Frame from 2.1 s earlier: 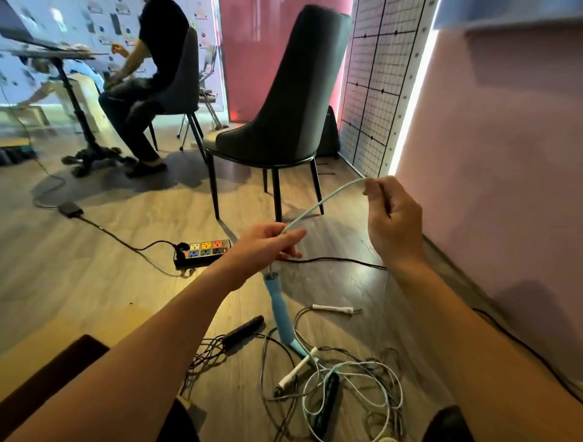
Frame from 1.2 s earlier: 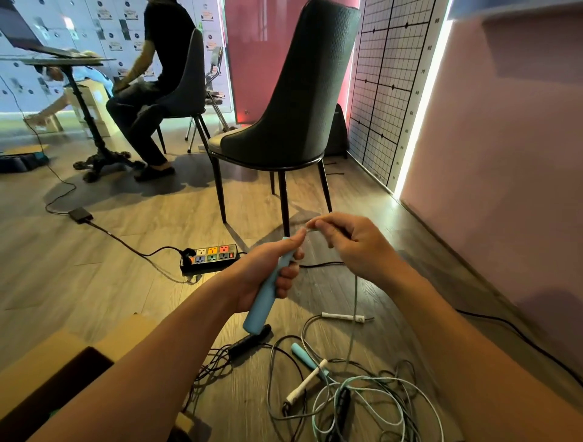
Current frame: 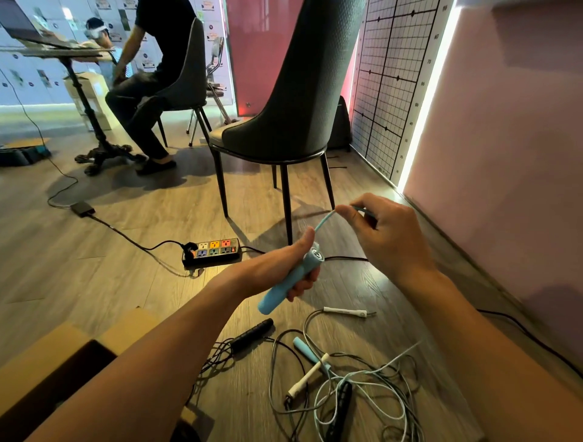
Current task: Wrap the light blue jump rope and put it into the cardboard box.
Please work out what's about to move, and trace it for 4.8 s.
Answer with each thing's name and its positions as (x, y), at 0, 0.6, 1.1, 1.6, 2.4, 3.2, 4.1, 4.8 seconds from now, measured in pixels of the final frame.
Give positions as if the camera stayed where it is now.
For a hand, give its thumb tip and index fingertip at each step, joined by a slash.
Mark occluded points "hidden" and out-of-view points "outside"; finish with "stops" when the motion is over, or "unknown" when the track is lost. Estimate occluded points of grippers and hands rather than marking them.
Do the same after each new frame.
light blue jump rope: (296, 276) (268, 222) (286, 253) (289, 237) (282, 248) (254, 218) (304, 265) (281, 218)
left hand: (316, 229)/(314, 280) (243, 196)/(257, 187) (296, 230)/(307, 247) (281, 199)/(312, 197) (283, 222)/(301, 239) (225, 194)/(236, 186) (315, 217)/(334, 275) (252, 189)/(269, 182)
right hand: (339, 208)/(349, 216) (296, 265)/(298, 286) (316, 227)/(316, 227) (316, 233)/(320, 253) (320, 225)/(316, 229) (306, 261)/(315, 286) (321, 235)/(356, 239) (301, 250)/(313, 275)

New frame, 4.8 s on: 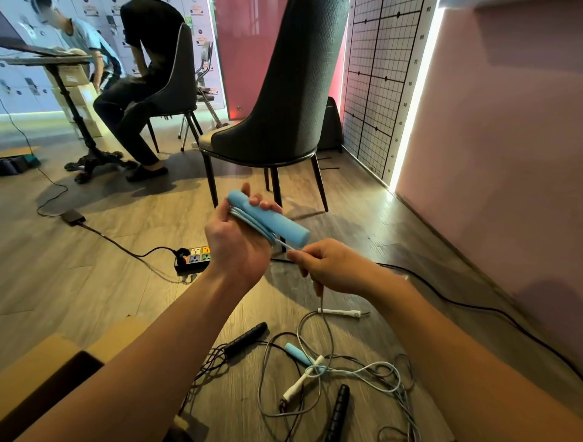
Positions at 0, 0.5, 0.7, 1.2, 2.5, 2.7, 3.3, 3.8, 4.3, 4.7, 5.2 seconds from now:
light blue jump rope: (264, 221) (227, 205) (264, 232) (278, 256) (207, 233) (199, 212) (290, 275) (220, 226) (242, 249) (284, 275) (242, 217)
left hand: (235, 193)/(251, 186) (248, 196)/(258, 201) (297, 229)/(284, 259) (299, 261)/(285, 278) (181, 199)/(192, 199) (216, 203)/(225, 207) (302, 220)/(308, 276) (186, 206)/(202, 204) (252, 225)/(263, 242) (297, 224)/(304, 275) (211, 194)/(230, 189)
right hand: (286, 254)/(299, 278) (296, 253)/(287, 257) (310, 244)/(300, 246) (359, 217)/(351, 213) (342, 210)/(359, 247) (337, 213)/(338, 233) (355, 206)/(359, 223) (298, 280)/(311, 304) (314, 223)/(318, 236) (332, 215)/(349, 233) (312, 240)/(326, 266)

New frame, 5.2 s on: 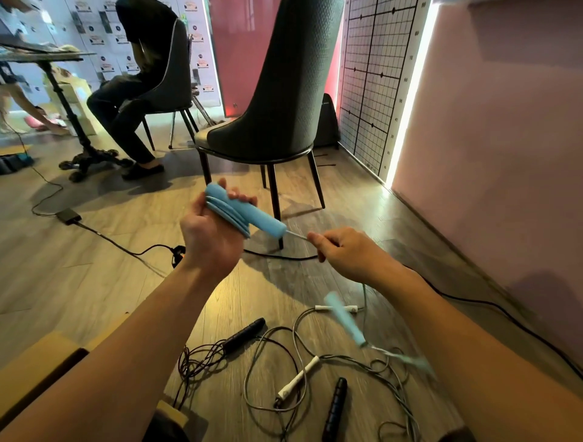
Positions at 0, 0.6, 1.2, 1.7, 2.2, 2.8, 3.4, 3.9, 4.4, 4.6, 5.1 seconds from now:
light blue jump rope: (239, 212) (239, 232) (252, 225) (195, 207) (279, 269) (249, 210) (279, 264) (238, 213) (224, 210) (244, 205) (270, 268)
left hand: (208, 190)/(226, 184) (260, 227)/(266, 247) (234, 182)/(259, 192) (210, 190)/(223, 195) (296, 224)/(307, 267) (221, 187)/(242, 184) (290, 224)/(301, 265) (215, 181)/(239, 184) (235, 191)/(250, 197) (262, 192)/(273, 202) (294, 224)/(292, 283)
right hand: (308, 234)/(322, 260) (305, 226)/(324, 243) (313, 215)/(336, 242) (291, 253)/(310, 268) (312, 215)/(321, 221) (294, 246)/(303, 271) (310, 225)/(312, 225) (303, 244)/(315, 266) (291, 268)/(283, 248) (297, 240)/(298, 222) (291, 257)/(292, 247)

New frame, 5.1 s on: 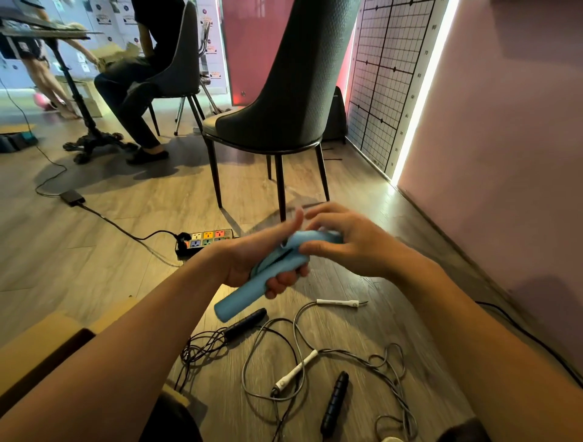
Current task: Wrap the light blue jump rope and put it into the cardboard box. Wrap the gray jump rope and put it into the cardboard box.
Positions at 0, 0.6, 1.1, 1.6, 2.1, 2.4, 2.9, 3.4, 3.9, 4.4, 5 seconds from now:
light blue jump rope: (282, 257) (297, 249) (262, 230) (82, 265) (38, 351) (70, 383) (98, 393) (96, 391) (110, 381) stops
gray jump rope with white handles: (311, 357) (311, 357) (311, 357) (311, 357) (311, 357) (311, 357) (311, 357) (311, 357) (311, 357) (311, 357) (311, 374)
left hand: (310, 214)/(303, 274) (307, 254)/(307, 251) (262, 198)/(263, 202) (79, 240)/(85, 215) (38, 340)/(30, 323) (66, 376)/(45, 380) (96, 402)/(90, 389) (81, 409)/(87, 390) (107, 369)/(114, 361) (246, 343)/(247, 340) (286, 399)/(286, 399)
right hand: (304, 247)/(304, 238) (310, 235)/(317, 239) (266, 207)/(272, 216) (81, 246)/(97, 236) (32, 337)/(46, 325) (70, 368)/(76, 358) (100, 377)/(103, 372) (104, 395)/(111, 383) (152, 360)/(147, 341) (271, 338)/(263, 328) (299, 405)/(294, 398)

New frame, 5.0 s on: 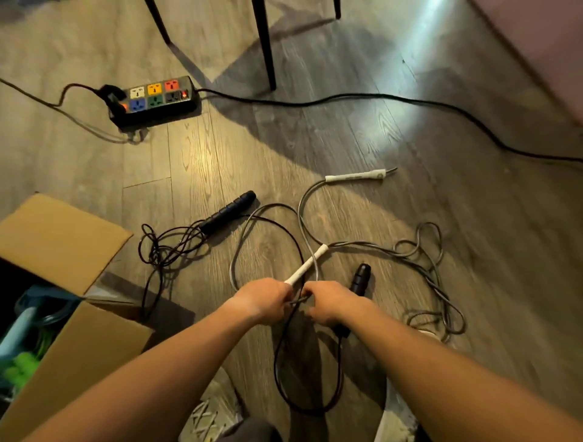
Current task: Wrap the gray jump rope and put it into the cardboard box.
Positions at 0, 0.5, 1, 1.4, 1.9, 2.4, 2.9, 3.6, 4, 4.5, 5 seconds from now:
gray jump rope with white handles: (319, 255) (321, 168) (301, 156) (360, 144) (370, 111) (321, 83) (246, 114) (235, 33) (257, 55) (317, 48) (252, 30)
left hand: (290, 303)/(290, 301) outside/(232, 11) unknown
right hand: (307, 308)/(301, 298) (384, 67)/(404, 116) unknown

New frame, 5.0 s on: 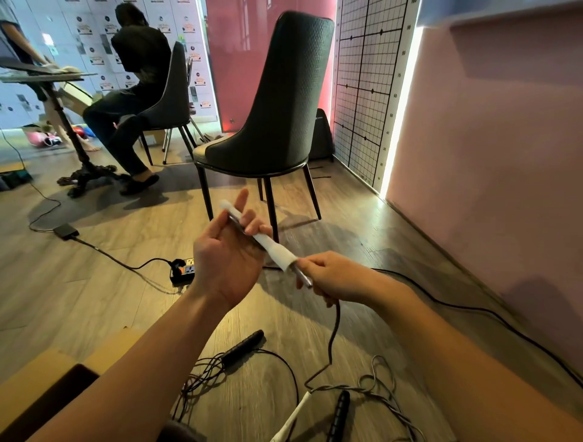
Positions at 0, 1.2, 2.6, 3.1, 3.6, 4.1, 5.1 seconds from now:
gray jump rope with white handles: (273, 251) (272, 261) (275, 256) (232, 235) (273, 265) (287, 260) (288, 235)
left hand: (232, 210)/(253, 194) (261, 218)/(272, 230) (259, 205)/(270, 226) (202, 199)/(217, 207) (288, 242)/(280, 271) (272, 230)/(263, 268) (185, 223)/(194, 233)
right hand: (293, 258)/(295, 285) (309, 238)/(337, 270) (303, 235)/(335, 265) (266, 298)/(287, 306) (302, 256)/(314, 264) (323, 252)/(324, 243) (392, 228)/(386, 230)

